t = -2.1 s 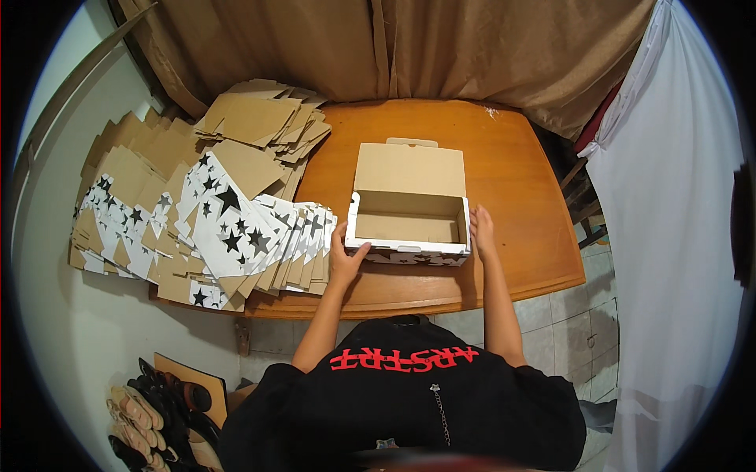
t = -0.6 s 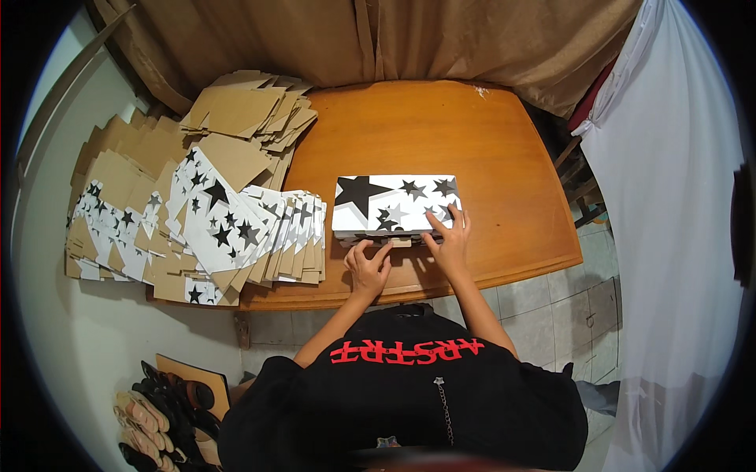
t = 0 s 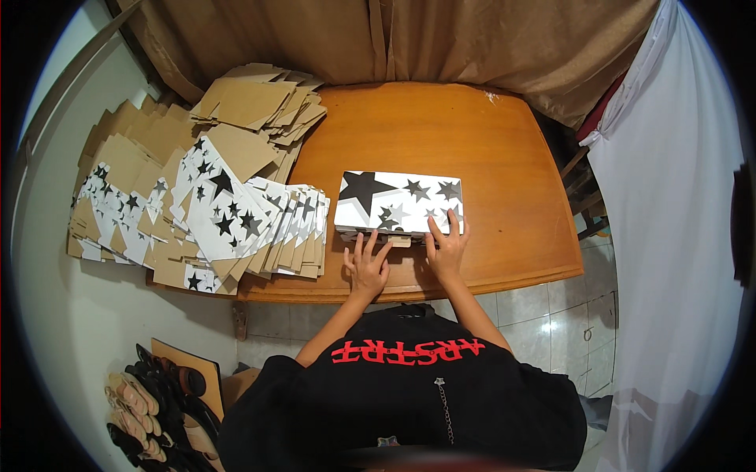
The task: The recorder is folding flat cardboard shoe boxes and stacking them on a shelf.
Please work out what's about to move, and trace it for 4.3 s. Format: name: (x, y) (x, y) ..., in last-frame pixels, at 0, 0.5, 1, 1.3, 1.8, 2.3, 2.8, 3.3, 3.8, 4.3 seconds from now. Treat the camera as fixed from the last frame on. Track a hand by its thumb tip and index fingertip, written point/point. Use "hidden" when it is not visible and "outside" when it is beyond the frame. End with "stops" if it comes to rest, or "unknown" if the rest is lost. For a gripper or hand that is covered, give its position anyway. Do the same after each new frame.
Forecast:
white shoe box with black stars: (399, 205) (400, 206) (399, 206) (399, 205) (399, 204) (388, 214) (393, 223) (316, 344) outside hidden
left hand: (383, 261)/(389, 245) (392, 242)/(386, 221) (392, 237)/(387, 223) (393, 237)/(388, 225) (389, 234)/(385, 226) (362, 220)/(347, 210) (410, 262)/(376, 256) (359, 398)/(305, 384) outside unknown
right hand: (427, 236)/(429, 222) (405, 239)/(408, 228) (404, 234)/(407, 230) (404, 233)/(408, 230) (399, 236)/(406, 230) (378, 268)/(381, 249) (432, 232)/(435, 223) (386, 354)/(379, 331) outside outside

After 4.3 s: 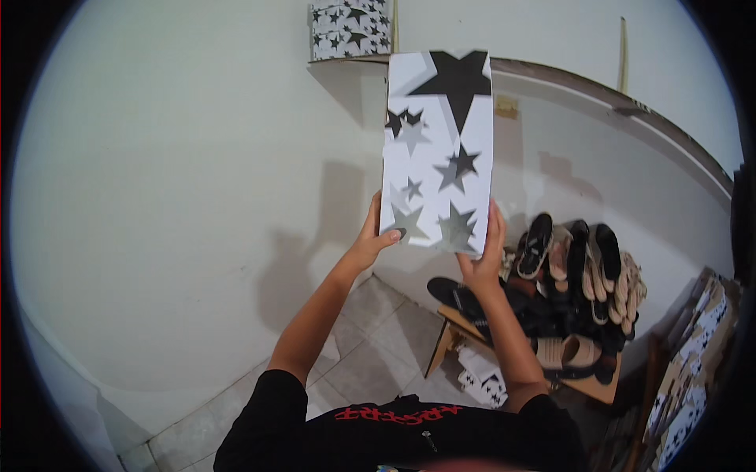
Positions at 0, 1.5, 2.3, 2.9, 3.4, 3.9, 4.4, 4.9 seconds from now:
left hand: (399, 235)/(386, 192) outside outside outside outside outside outside (704, 338)/(712, 301)
right hand: (458, 242)/(490, 204) outside outside outside (320, 4)/outside (335, 17)/outside (483, 61)/(509, 32) (649, 353)/(681, 331)

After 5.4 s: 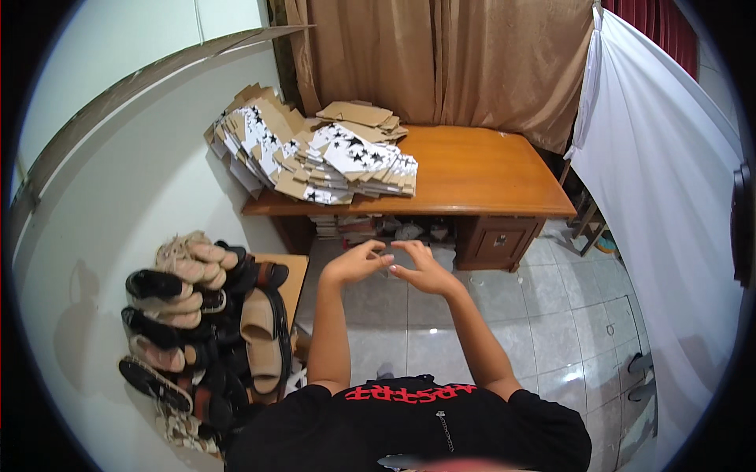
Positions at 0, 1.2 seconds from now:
left hand: (389, 260)/(382, 248) (350, 193)/(351, 179)
right hand: (390, 272)/(394, 245) (408, 184)/(407, 180)

